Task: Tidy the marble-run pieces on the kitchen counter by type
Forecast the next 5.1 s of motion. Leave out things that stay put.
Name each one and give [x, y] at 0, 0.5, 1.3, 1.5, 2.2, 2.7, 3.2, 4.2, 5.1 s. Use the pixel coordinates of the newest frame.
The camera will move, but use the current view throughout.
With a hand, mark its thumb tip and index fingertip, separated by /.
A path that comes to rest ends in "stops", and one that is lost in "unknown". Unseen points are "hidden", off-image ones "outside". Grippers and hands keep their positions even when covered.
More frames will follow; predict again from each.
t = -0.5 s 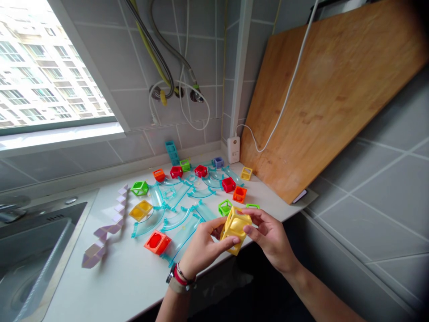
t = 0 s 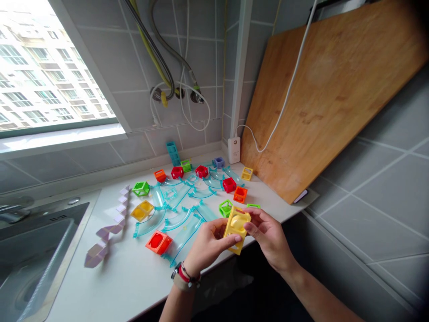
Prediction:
yellow marble-run cube: [233, 240] [232, 240] [212, 224] [221, 228] [222, 238] [218, 225] [219, 227] [218, 236] [216, 246]
yellow marble-run cube: [239, 222] [238, 223] [200, 212] [206, 216] [194, 239] [199, 215] [199, 216] [203, 220] [207, 237]
yellow marble-run cube: [247, 174] [247, 174] [247, 174] [247, 174] [246, 175] [243, 173] [231, 205] [239, 216] [248, 224]
left hand: [243, 238]/[242, 230] [239, 229]/[237, 229] [206, 223]/[208, 202] [219, 225]/[224, 211] [215, 263]/[226, 225] [213, 223]/[221, 211] [219, 225]/[221, 212] [225, 231]/[226, 217] [232, 263]/[223, 220]
right hand: [245, 225]/[243, 212] [244, 229]/[243, 216] [232, 227]/[225, 211] [232, 234]/[225, 215] [248, 183]/[248, 177] [245, 176]/[248, 174] [237, 216]/[240, 205] [239, 236]/[245, 227] [255, 239]/[242, 232]

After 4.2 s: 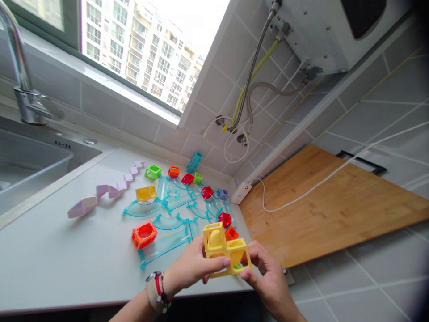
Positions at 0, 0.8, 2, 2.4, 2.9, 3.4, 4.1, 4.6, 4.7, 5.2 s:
yellow marble-run cube: [217, 263] [223, 271] [210, 301] [201, 274] [207, 270] [205, 267] [203, 242] [208, 242] stops
yellow marble-run cube: [214, 239] [223, 257] [216, 270] [197, 240] [202, 239] [200, 236] [199, 221] [203, 222] stops
yellow marble-run cube: [238, 256] [248, 269] [235, 291] [228, 264] [233, 263] [230, 261] [225, 232] stops
yellow marble-run cube: [146, 193] [146, 193] [146, 193] [146, 193] [155, 191] [167, 187] [217, 185] [232, 195] [234, 194] [228, 207]
left hand: [232, 262]/[229, 250] [237, 296]/[235, 251] outside/[222, 305] [206, 280]/[211, 255] [213, 274]/[214, 259] [212, 267]/[210, 259] [213, 231]/[211, 229] [217, 231]/[217, 223] [216, 230]/[217, 223] [218, 231]/[216, 220]
right hand: [242, 274]/[243, 270] [248, 287]/[243, 273] [148, 190]/[153, 193] [141, 192]/[145, 196] [149, 193]/[153, 190] [158, 191]/[167, 181] [213, 186]/[211, 185] [234, 194]/[231, 186] [234, 193]/[230, 188] [225, 210]/[230, 191]

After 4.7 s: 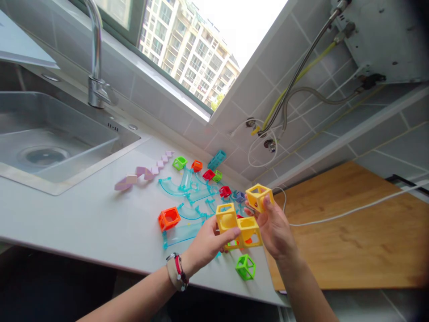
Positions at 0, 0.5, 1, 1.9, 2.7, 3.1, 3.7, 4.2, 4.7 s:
yellow marble-run cube: [231, 237] [230, 239] [229, 240] [229, 239] [223, 251] stops
yellow marble-run cube: [227, 216] [227, 218] [228, 219] [228, 217] [227, 225] stops
yellow marble-run cube: [249, 233] [250, 235] [248, 240] [249, 240] [247, 259] [245, 257] [246, 258] [243, 260] [243, 261]
yellow marble-run cube: [259, 198] [252, 210] [247, 218] [247, 217] [250, 230] [248, 229] stops
left hand: [241, 229]/[240, 223] [243, 230]/[238, 220] [242, 232]/[238, 219] [240, 224]/[239, 222] [232, 214]/[235, 209] [237, 220]/[234, 216] [237, 219]/[235, 218] [229, 210]/[233, 217] [228, 209]/[234, 217]
right hand: [264, 197]/[258, 191] [252, 212]/[257, 194] [245, 218]/[249, 204] [255, 220]/[248, 203] [234, 273]/[260, 217] [232, 270]/[257, 213] [234, 273]/[258, 213] [231, 273]/[256, 216] [231, 274]/[255, 217]

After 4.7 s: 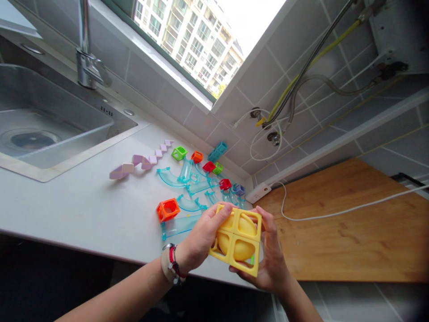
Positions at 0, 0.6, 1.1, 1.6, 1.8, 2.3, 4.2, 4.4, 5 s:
yellow marble-run cube: [223, 246] [223, 246] [225, 247] [226, 255] [238, 274] [238, 234] [233, 170] stops
yellow marble-run cube: [227, 219] [227, 219] [229, 221] [233, 231] [245, 253] [244, 224] [235, 164] stops
yellow marble-run cube: [245, 255] [244, 255] [247, 256] [242, 266] [249, 283] [248, 240] [239, 174] stops
yellow marble-run cube: [249, 225] [249, 226] [252, 228] [249, 244] [265, 265] [255, 230] [242, 169] stops
left hand: [232, 202]/[237, 211] [234, 203]/[236, 211] [251, 234]/[239, 214] [256, 251]/[243, 214] [259, 274]/[252, 233] [249, 244]/[239, 208] unknown
right hand: [232, 268]/[260, 211] [232, 269]/[259, 213] [233, 273]/[262, 216] [243, 292]/[259, 235] [263, 284]/[261, 255] [259, 240]/[257, 225] [265, 244]/[257, 241] [259, 242]/[251, 241] [263, 245]/[254, 243]

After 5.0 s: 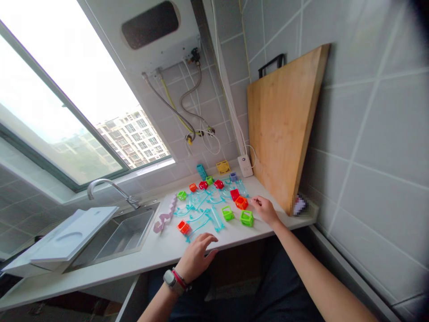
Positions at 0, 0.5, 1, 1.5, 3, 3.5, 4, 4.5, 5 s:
green marble-run cube: [228, 214] [228, 214] [226, 211] [221, 242] [210, 266] [215, 270] [219, 269] [219, 267] [228, 278]
green marble-run cube: [247, 218] [247, 218] [247, 218] [247, 218] [233, 247] [232, 258] [233, 253] [233, 254] [246, 274]
left hand: [215, 250]/[219, 243] [229, 218]/[228, 207] [231, 213]/[228, 205] [215, 242]/[218, 237] [215, 279]/[216, 257] [221, 288]/[218, 263] [225, 284]/[225, 260] [225, 280]/[224, 257] [237, 293]/[233, 273]
right hand: [252, 201]/[250, 204] [250, 202]/[249, 207] [255, 201]/[252, 204] [249, 210]/[248, 210] [244, 264]/[240, 259] [243, 280]/[240, 270] [242, 270]/[241, 265] [239, 279]/[236, 253] [241, 297]/[224, 277]

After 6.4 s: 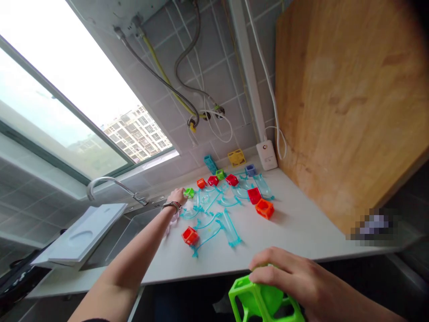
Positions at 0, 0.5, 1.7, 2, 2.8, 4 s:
green marble-run cube: [247, 302] [249, 289] [255, 276] [254, 277] [253, 281] [254, 289]
green marble-run cube: [278, 302] [280, 290] [293, 280] [291, 279] [288, 280] [288, 288]
green marble-run cube: [190, 192] [186, 190] [227, 231] [239, 238] [239, 241] [239, 249]
left hand: [190, 194]/[187, 190] [191, 190]/[189, 186] [237, 227]/[229, 213] [253, 240]/[242, 220] [250, 265]/[242, 211] [256, 283]/[248, 221]
right hand: [273, 320]/[253, 287] [275, 302]/[255, 277] [278, 296]/[268, 266] [276, 293]/[266, 263] [277, 290]/[274, 273] [279, 303]/[272, 278]

